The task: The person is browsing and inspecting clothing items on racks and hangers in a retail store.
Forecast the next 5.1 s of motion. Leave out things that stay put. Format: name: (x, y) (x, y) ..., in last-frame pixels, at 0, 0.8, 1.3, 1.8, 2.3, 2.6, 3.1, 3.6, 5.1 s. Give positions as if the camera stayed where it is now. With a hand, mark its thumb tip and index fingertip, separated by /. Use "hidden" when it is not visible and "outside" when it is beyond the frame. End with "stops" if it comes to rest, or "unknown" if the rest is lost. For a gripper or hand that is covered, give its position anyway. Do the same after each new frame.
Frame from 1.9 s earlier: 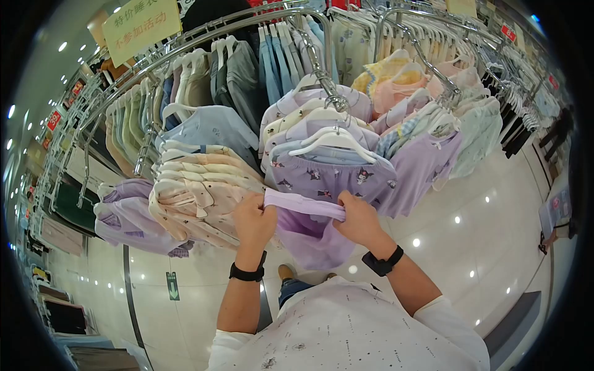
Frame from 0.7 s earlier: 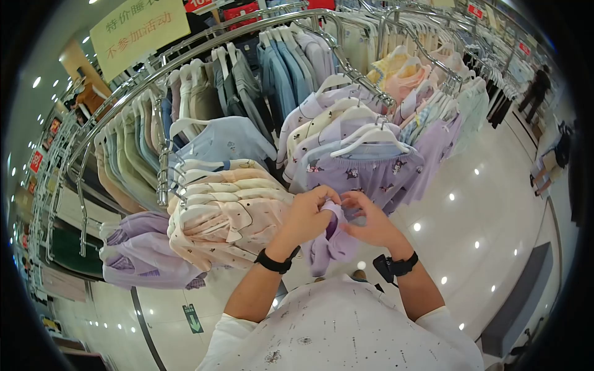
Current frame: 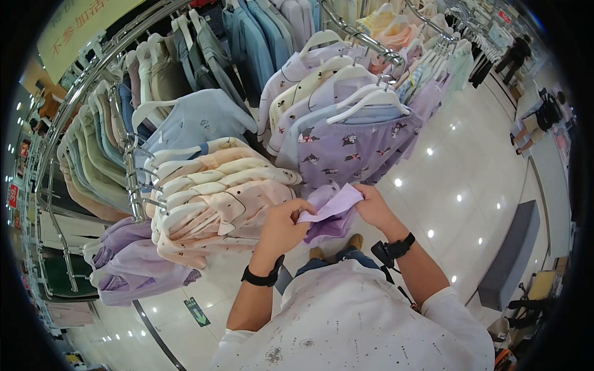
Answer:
lilac pajama top: (331, 211) (337, 224) (329, 229) (331, 222) (343, 205) (356, 200) (385, 192) (376, 191) (364, 184)
left hand: (306, 218)/(313, 209) (319, 214)/(315, 212) (318, 235)/(310, 218) (315, 212)/(315, 207) (335, 207)/(324, 195) (329, 199)/(319, 194) (397, 178)/(387, 176) (371, 203)/(359, 180) (365, 180)/(356, 171)
right hand: (350, 199)/(344, 193) (339, 225)/(343, 210) (339, 220)/(332, 211) (335, 229)/(331, 209) (353, 198)/(347, 185) (372, 194)/(359, 181) (378, 199)/(371, 173) (383, 178)/(373, 166) (369, 192)/(362, 187)

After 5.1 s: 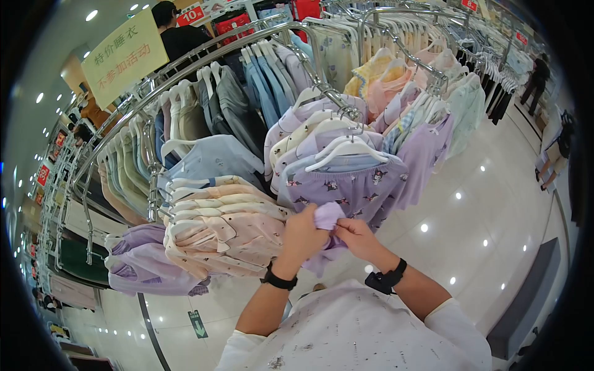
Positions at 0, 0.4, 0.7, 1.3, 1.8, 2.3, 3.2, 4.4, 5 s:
lilac pajama top: (327, 224) (338, 224) (344, 219) (341, 219) (305, 246) (293, 262) (298, 257) (358, 241) (354, 234)
white hanger with purple printed shorts: (349, 149) (349, 149) (349, 149) (349, 149) (349, 149) (344, 150) (363, 163) (361, 208) (363, 200)
left hand: (322, 221)/(316, 212) (354, 250)/(352, 235) (341, 233)/(326, 213) (321, 219)/(319, 208) (291, 229)/(292, 222) (273, 249)/(273, 242) (287, 250)/(285, 237) (357, 235)/(357, 214) (336, 232)/(336, 215)
right hand: (334, 233)/(330, 228) (340, 225)/(328, 219) (342, 218)/(331, 206) (336, 231)/(333, 214) (373, 163)/(375, 153) (362, 153)/(366, 142) (382, 168)/(385, 158) (369, 241)/(370, 215) (374, 228)/(375, 206)

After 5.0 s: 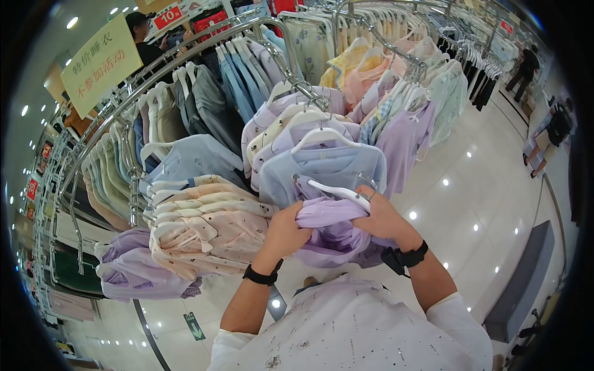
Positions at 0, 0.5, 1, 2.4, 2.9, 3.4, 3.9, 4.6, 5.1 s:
lilac pajama top: (332, 227) (362, 246) (340, 224) (331, 244) (327, 244) (337, 231) (330, 217) (335, 223) (319, 242)
white hanger with purple printed shorts: (340, 192) (321, 199) hidden (338, 218) (332, 224) (339, 200) (312, 201) (310, 210) (307, 214)
left hand: (314, 226)/(313, 209) (360, 252)/(375, 213) (334, 191)/(336, 169) (311, 234)/(309, 215) (287, 232)/(285, 221) (316, 226)/(310, 217) (297, 220)/(288, 214) (284, 237)/(274, 231) (284, 236)/(276, 232)
right hand: (353, 220)/(353, 197) (350, 213)/(342, 212) (350, 230)/(342, 219) (346, 232)/(340, 220) (353, 233)/(341, 217) (355, 211)/(350, 189) (365, 207)/(367, 207) (395, 175)/(396, 181) (337, 236)/(326, 231)

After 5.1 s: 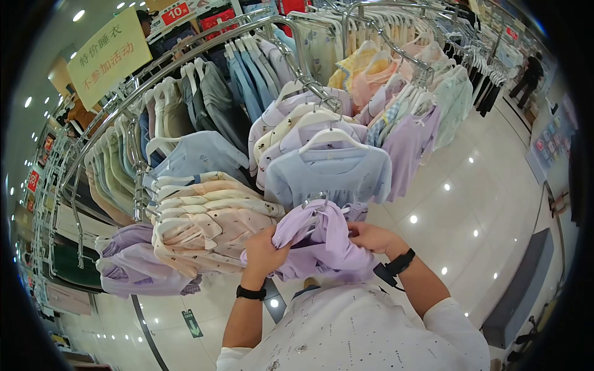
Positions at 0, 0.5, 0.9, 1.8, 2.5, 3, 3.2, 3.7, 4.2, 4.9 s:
lilac pajama top: (325, 241) (336, 243) (345, 243) (339, 242) (341, 232) (320, 236) (319, 234) (317, 240) (315, 242) (318, 237)
white hanger with purple printed shorts: (314, 213) (321, 226) (325, 234) (321, 217) (342, 234) (346, 222) (342, 225) (330, 229) (331, 229) (343, 225)
left hand: (291, 235)/(282, 230) (293, 241)/(287, 233) (293, 247)/(288, 238) (281, 245)/(283, 233) (284, 246)/(291, 233) (291, 242)/(295, 228) (292, 242)/(295, 229) (293, 242)/(294, 230) (273, 234)/(268, 223) (285, 230)/(276, 229)
right hand: (343, 236)/(332, 231) (369, 231)/(356, 224) (372, 208)/(373, 213) (397, 193)/(404, 193) (386, 175)/(387, 174) (344, 225)/(339, 222) (343, 228)/(339, 226) (337, 223)/(347, 231) (342, 216)/(348, 228) (355, 205)/(361, 223)

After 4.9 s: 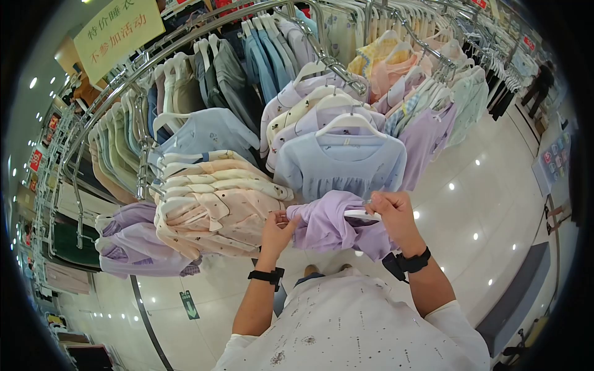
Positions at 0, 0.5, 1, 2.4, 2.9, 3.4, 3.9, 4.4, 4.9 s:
lilac pajama top: (330, 224) (334, 224) (337, 226) (337, 218) (340, 222) (345, 224) (342, 222) (351, 228) (364, 230)
white hanger with purple printed shorts: (360, 214) (364, 215) (373, 212) (369, 205) (371, 216) (366, 208) stops
left hand: (295, 215)/(286, 213) (307, 221)/(307, 225) (299, 219)/(297, 221) (322, 220)/(311, 214) (287, 188)/(281, 190) (294, 219)/(286, 211) (277, 213)/(279, 202) (309, 210)/(306, 202) (337, 218)/(332, 203)
right hand: (374, 194)/(378, 213) (380, 192)/(390, 215) (396, 186)/(395, 209) (402, 179)/(408, 205) (396, 195)/(404, 215) (426, 178)/(428, 205) (420, 179)/(426, 204) (423, 180)/(430, 205) (412, 182)/(421, 206)

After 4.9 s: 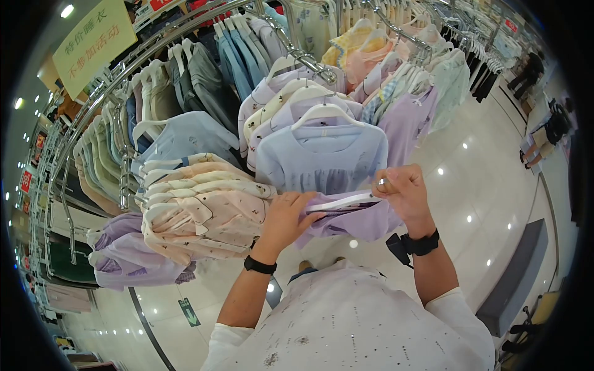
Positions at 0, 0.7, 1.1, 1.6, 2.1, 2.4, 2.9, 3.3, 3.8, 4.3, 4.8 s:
lilac pajama top: (345, 221) (343, 212) (342, 213) (343, 205) (333, 199) (330, 201) (321, 202) (334, 198) (316, 205) (312, 200) (312, 202)
white hanger with purple printed shorts: (347, 201) (338, 191) (334, 196) (316, 189) (299, 183) (288, 191) (269, 192) (279, 203) (273, 198) (260, 189) (253, 186)
left hand: (317, 211)/(311, 197) (311, 209)/(303, 206) (303, 213)/(295, 210) (293, 212)/(284, 210) (278, 211)/(269, 214) (269, 219)/(261, 222) (252, 224)/(245, 228) (262, 228)/(253, 230) (256, 229)/(248, 233) (245, 223)/(241, 230) (238, 220)/(234, 228)
right hand: (390, 167)/(403, 192) (357, 186)/(369, 171) (393, 175)/(393, 168) (382, 179)/(383, 163) (379, 189)/(370, 191) (383, 185)/(379, 184) (384, 180)/(379, 184) (413, 138)/(408, 144) (382, 176)/(378, 180) (358, 192)/(343, 187) (379, 191)/(362, 175)

